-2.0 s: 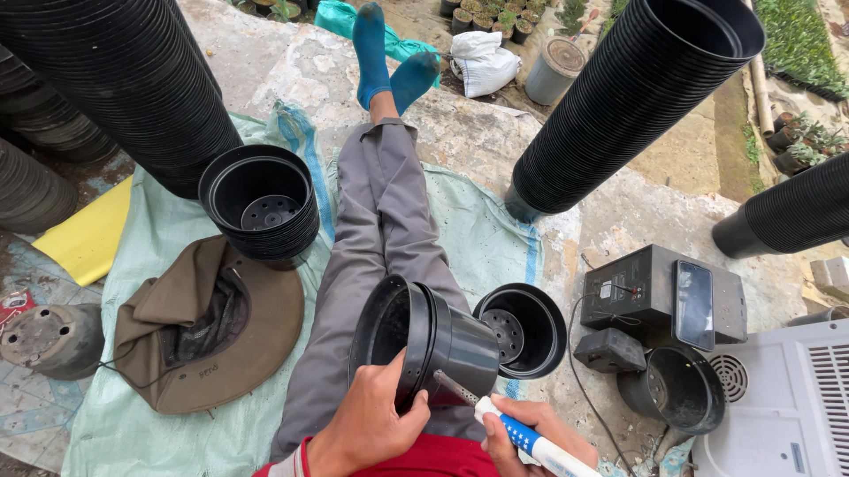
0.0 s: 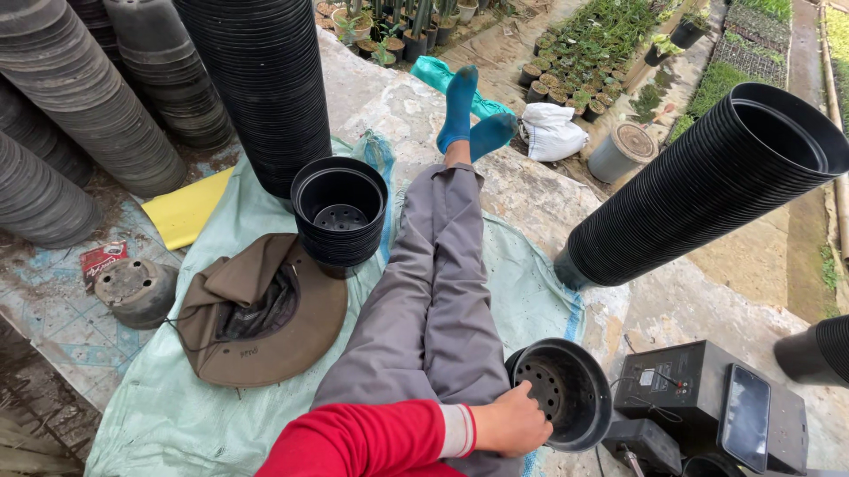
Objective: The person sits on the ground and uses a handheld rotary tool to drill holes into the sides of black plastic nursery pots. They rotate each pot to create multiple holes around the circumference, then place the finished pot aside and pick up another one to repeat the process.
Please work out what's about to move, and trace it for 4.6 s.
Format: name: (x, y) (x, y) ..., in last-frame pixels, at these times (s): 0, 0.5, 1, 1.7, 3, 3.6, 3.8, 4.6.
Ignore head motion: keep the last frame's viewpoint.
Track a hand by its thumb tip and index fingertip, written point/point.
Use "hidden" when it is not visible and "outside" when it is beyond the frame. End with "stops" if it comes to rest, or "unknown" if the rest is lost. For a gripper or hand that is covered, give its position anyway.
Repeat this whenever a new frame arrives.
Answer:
dusty black pot with rim holes: (560, 392) (543, 362) (539, 360) (517, 360) (417, 339) (437, 327) (432, 330) (403, 341)
black plastic pot: hidden hidden (559, 390) (545, 409) (455, 393) (480, 375) (468, 372) (461, 373)
short stack of black pots: (524, 378) (524, 378) (594, 434) (575, 449) (550, 432) stops
left hand: (533, 441)/(533, 434) (555, 410)/(549, 401) (534, 390)/(540, 383) (532, 391)/(520, 379) (426, 392)/(425, 347) (440, 385)/(435, 350) (437, 385)/(427, 347) (419, 396)/(408, 362)

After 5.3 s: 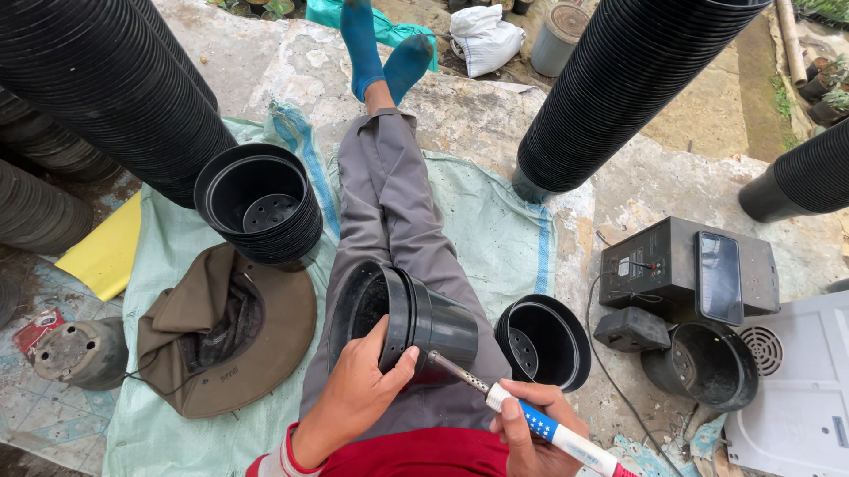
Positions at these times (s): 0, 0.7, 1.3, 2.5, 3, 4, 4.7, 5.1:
white and blue soldering iron: (525, 415) (525, 415) (523, 413) (589, 402) (563, 409) (522, 411) (519, 400) (517, 407)
left hand: (414, 349)/(413, 333) (410, 353)/(415, 326) (412, 358)/(416, 331) (375, 376)/(375, 332) (405, 337)/(401, 324) (402, 352)/(400, 349) (408, 361)/(403, 358) (410, 369)/(409, 362)
right hand: (511, 395)/(511, 385) (505, 396)/(504, 385) (502, 393)/(499, 383) (574, 383)/(569, 369) (551, 394)/(548, 378) (502, 396)/(497, 384) (493, 391)/(490, 377) (490, 396)/(488, 381)

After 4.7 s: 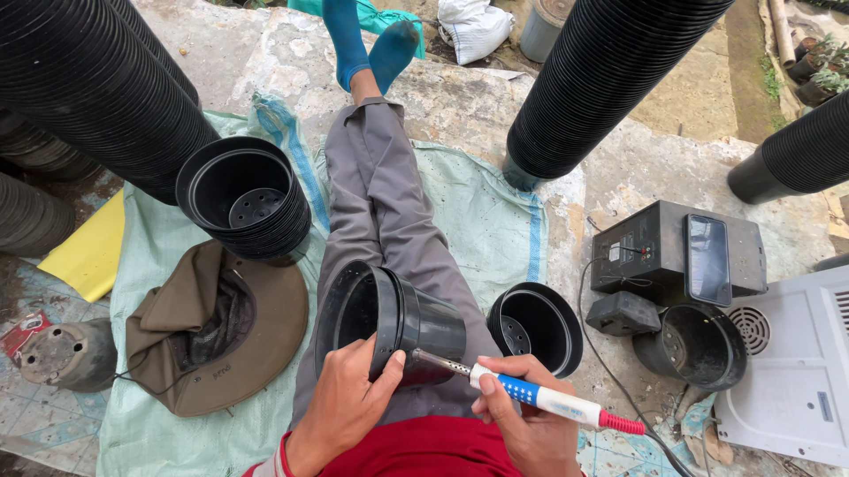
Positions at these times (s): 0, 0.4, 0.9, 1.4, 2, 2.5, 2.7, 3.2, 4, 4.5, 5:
white and blue soldering iron: (512, 387) (511, 394) (589, 399) (579, 392) (593, 392) (567, 395) (545, 396) (517, 391) (511, 391) (495, 390) (589, 388)
dusty black pot with rim holes: (361, 322) (364, 324) (364, 309) (365, 287) (357, 302) (369, 307) (369, 311) (369, 315) (370, 318) (373, 324) (360, 320)
black plastic pot: (426, 334) (427, 335) (417, 336) (426, 308) (416, 325) (422, 334) (423, 338) (426, 341) (429, 341) (433, 342) (418, 336)
left hand: (400, 353)/(396, 350) (403, 360)/(402, 353) (366, 359)/(368, 334) (376, 337)/(379, 329) (369, 319)/(371, 322) (391, 330)/(390, 320) (389, 335)/(388, 330) (390, 337)/(383, 344) (395, 347)/(387, 348) (397, 373)/(402, 354) (373, 340)/(372, 329)
right hand: (486, 379)/(483, 365) (483, 384)/(481, 369) (573, 382)/(567, 368) (566, 376)/(560, 365) (578, 375)/(573, 365) (553, 379)/(547, 368) (528, 383)/(525, 372) (497, 377)/(491, 365) (489, 378)/(485, 366) (464, 382)/(466, 362) (570, 372)/(563, 360)

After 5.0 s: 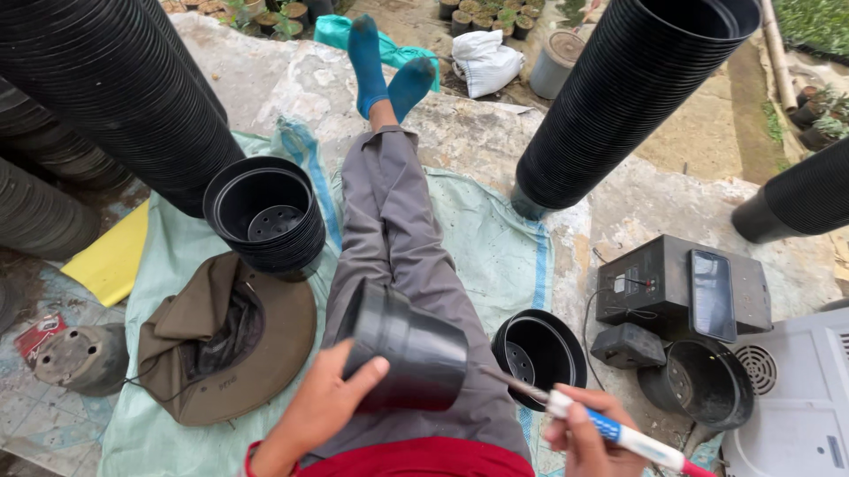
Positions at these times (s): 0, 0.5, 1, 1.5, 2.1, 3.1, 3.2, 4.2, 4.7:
white and blue soldering iron: (593, 420) (627, 436) outside outside (658, 465) (635, 467) (637, 468) (624, 450) (639, 470)
dusty black pot with rim holes: (367, 338) (148, 188) (485, 277) (552, 354) (541, 330) (541, 339) (537, 334) (519, 323) (510, 321)
black plastic pot: (423, 358) (236, 174) (255, 202) stops
black plastic pot: (540, 356) (540, 356) (540, 356) (550, 356) (562, 356) (560, 367) (559, 363) (560, 374) (554, 382)
short stack of black pots: (537, 360) (537, 360) (537, 360) (537, 360) (588, 389) (573, 408) (572, 403) (572, 409) (559, 396)
left hand: (379, 359)/(379, 348) (248, 214)/(230, 204) (502, 361)/(504, 334) (546, 416)/(532, 394) (549, 349)/(541, 352) (556, 370)/(550, 369) (552, 369)/(544, 371) (548, 361)/(541, 359) (515, 350)/(501, 358)
right hand: (574, 403)/(567, 390) (619, 402)/(607, 392) (702, 454)/(694, 446) (715, 474)/(722, 468) (639, 438)/(671, 425) (597, 444)/(646, 415) (595, 449)/(647, 416) (611, 412)/(631, 395) (630, 440)/(641, 420)

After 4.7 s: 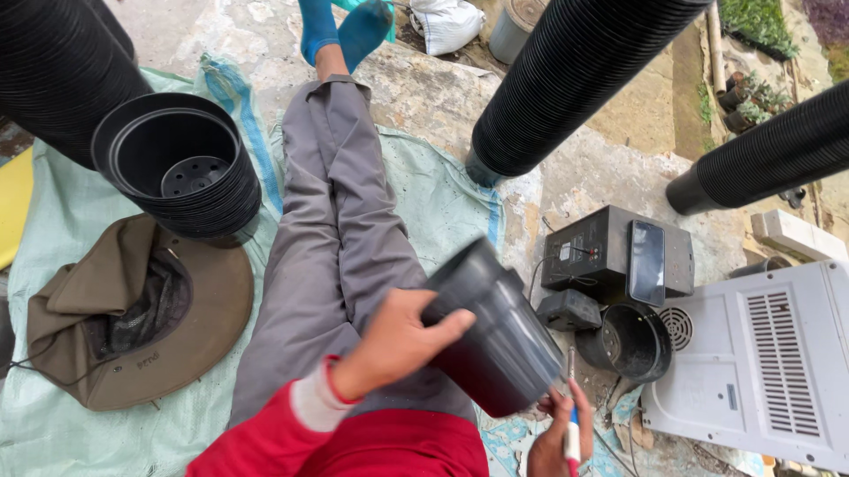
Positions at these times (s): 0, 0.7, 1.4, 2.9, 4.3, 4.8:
white and blue soldering iron: (572, 421) (593, 410) (591, 407) (477, 389) (474, 381) (506, 392)
dusty black pot with rim holes: (462, 289) (335, 285) (348, 288) (320, 285) (330, 288) (324, 280)
black plastic pot: (501, 347) (390, 327) (404, 319) (388, 285) (397, 289) (396, 286)
short stack of black pots: (505, 358) (492, 342) stops
left hand: (465, 318)/(451, 325) (362, 346)/(336, 286) (383, 351)/(372, 310) (357, 320)/(352, 304) (366, 349)/(365, 305) (363, 340)/(349, 302)
right hand: (566, 396)/(576, 377) (583, 386)/(585, 393) (584, 382)/(587, 386) (463, 372)/(465, 363) (452, 370)/(457, 361) (492, 368)/(490, 359)

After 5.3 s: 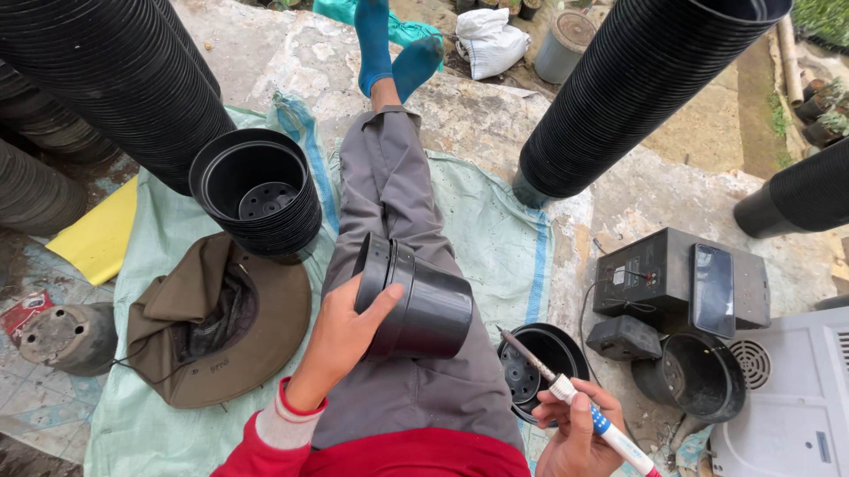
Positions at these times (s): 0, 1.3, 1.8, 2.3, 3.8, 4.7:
white and blue soldering iron: (586, 411) (537, 409) (534, 411) (534, 403) (592, 416) (564, 427)
black plastic pot: (430, 309) (444, 332) (444, 335) (444, 337) (422, 358) (429, 346)
left hand: (401, 304)/(397, 291) (413, 335)/(411, 324) (412, 336)/(406, 335) (413, 343)/(410, 341) (403, 344)/(399, 324) (412, 353)/(401, 325)
right hand: (582, 393)/(579, 383) (522, 392)/(523, 378) (520, 393)/(520, 381) (514, 389)/(515, 378) (591, 399)/(585, 392) (557, 412)/(553, 401)

